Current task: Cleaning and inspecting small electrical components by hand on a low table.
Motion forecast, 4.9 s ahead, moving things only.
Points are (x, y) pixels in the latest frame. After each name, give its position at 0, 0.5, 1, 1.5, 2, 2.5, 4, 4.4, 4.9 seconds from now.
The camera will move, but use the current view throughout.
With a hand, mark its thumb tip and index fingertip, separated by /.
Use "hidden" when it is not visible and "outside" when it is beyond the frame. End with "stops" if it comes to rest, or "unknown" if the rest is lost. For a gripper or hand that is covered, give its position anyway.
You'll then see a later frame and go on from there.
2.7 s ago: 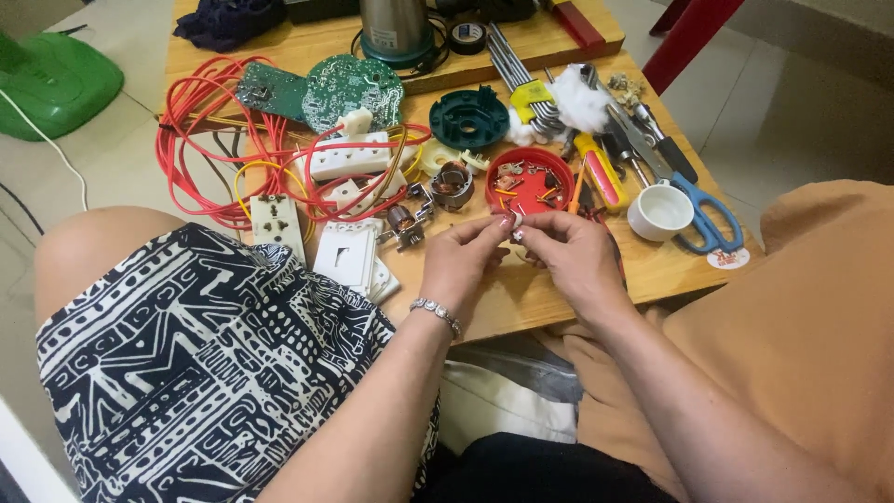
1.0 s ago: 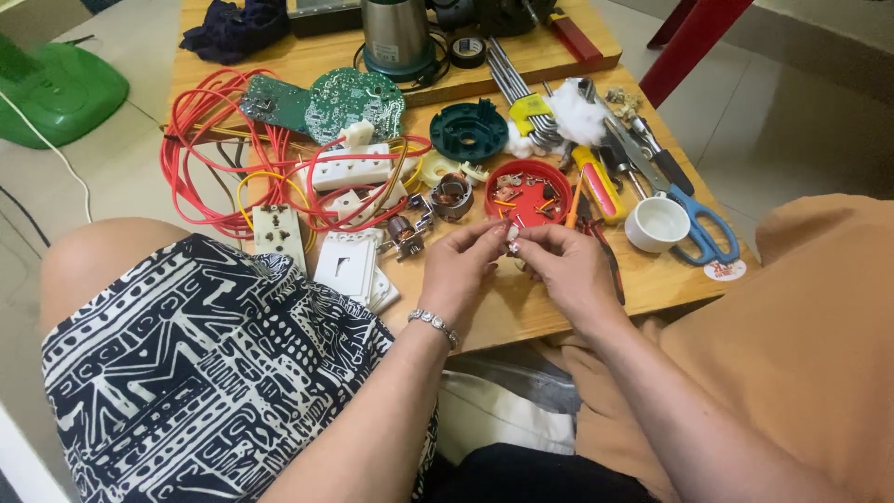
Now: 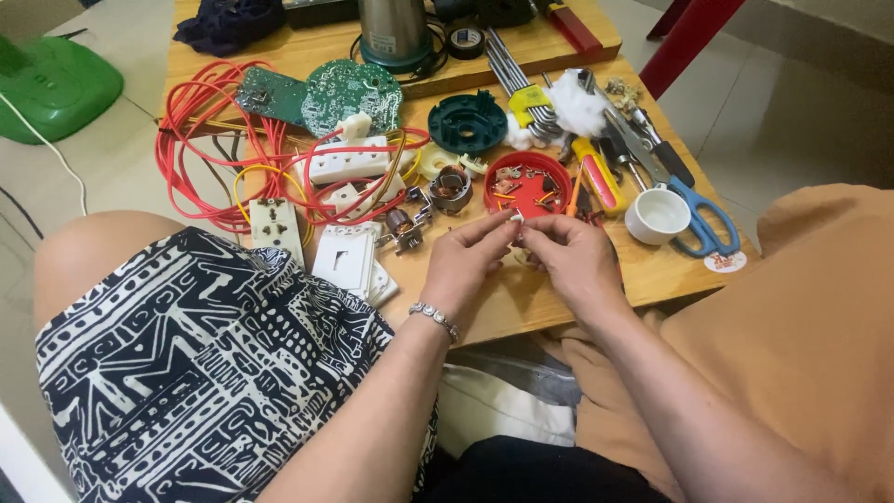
left hand: (518, 229)/(508, 215) (519, 231)/(508, 218) (495, 219)/(497, 206) (500, 221)/(501, 203) (499, 214)/(510, 219) (500, 219)/(509, 230) (517, 238)/(510, 216) (512, 222)/(504, 218) (518, 230)/(509, 213)
right hand: (520, 234)/(521, 227) (518, 237)/(520, 229) (532, 223)/(534, 220) (526, 224)/(530, 221) (531, 218)/(534, 217) (525, 232)/(523, 222) (521, 238)/(524, 229) (522, 232)/(526, 221) (525, 232)/(528, 226)

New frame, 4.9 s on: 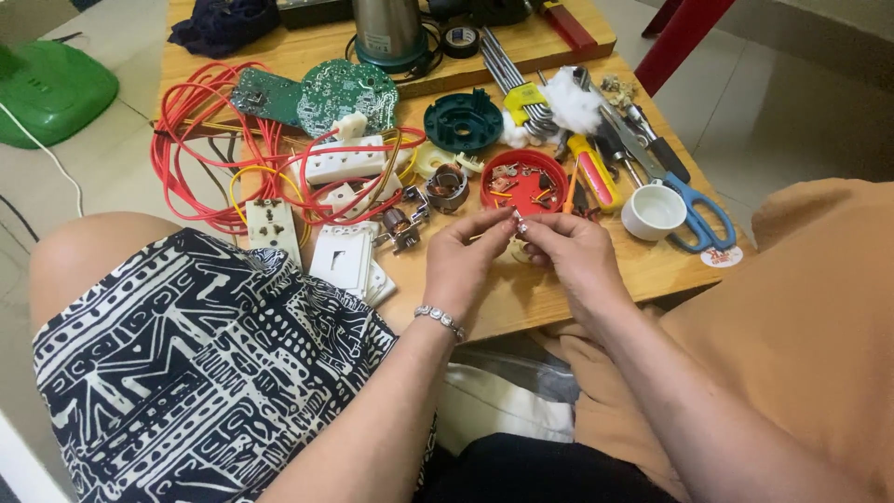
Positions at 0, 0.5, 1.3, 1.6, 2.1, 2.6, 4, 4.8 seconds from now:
small white switch component with metal contacts: (521, 225) (520, 225) (520, 231) (532, 224) (545, 223) (546, 222) (528, 222) (524, 226)
small cream plastic disc: (515, 217) (511, 216) (514, 221) (470, 258) (483, 246) hidden (516, 214) (514, 217)
left hand: (513, 228)/(504, 211) (512, 228)/(504, 214) (517, 232)/(506, 195) (469, 207)/(453, 184) (491, 256)/(492, 235) (525, 259)/(531, 239) (521, 221)/(515, 207) (520, 224)/(509, 205)
right hand: (520, 230)/(523, 224) (520, 227)/(522, 222) (519, 231)/(519, 233) (536, 223)/(538, 226) (552, 226)/(551, 233) (556, 224)/(552, 232) (533, 226)/(537, 218) (527, 229)/(525, 216)

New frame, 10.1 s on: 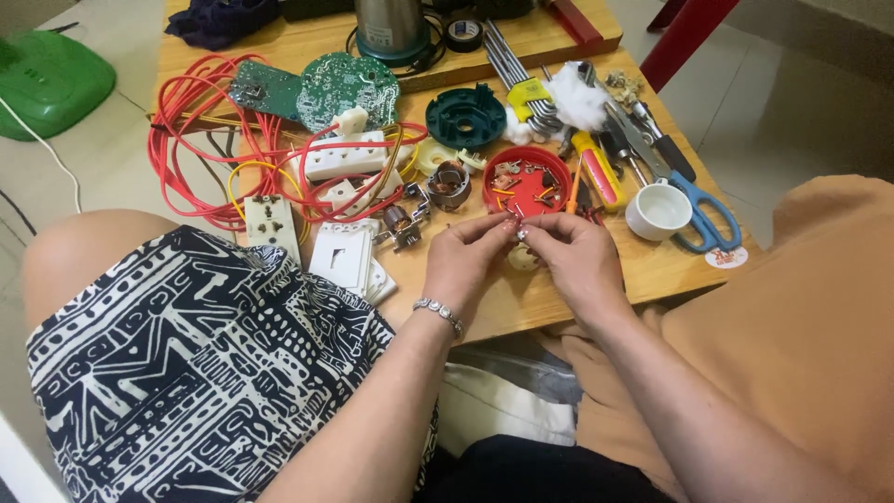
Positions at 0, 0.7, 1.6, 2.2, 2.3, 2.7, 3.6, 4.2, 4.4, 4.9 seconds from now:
small white switch component with metal contacts: (521, 233) (527, 229) (519, 233) (520, 231) (520, 228) (523, 224) (528, 216) (519, 228) stops
left hand: (512, 227)/(503, 212) (526, 237)/(523, 215) (517, 224)/(511, 203) (516, 222)/(513, 205) (514, 222)/(515, 204) (515, 222)/(516, 203) (520, 224)/(514, 209) (512, 220)/(506, 219) (521, 226)/(512, 211) (517, 221)/(510, 205)
right hand: (522, 236)/(525, 225) (527, 233)/(527, 231) (519, 236)/(523, 225) (525, 235)/(525, 224) (523, 234)/(524, 225) (523, 228)/(527, 224) (530, 218)/(531, 218) (526, 232)/(525, 222) stops

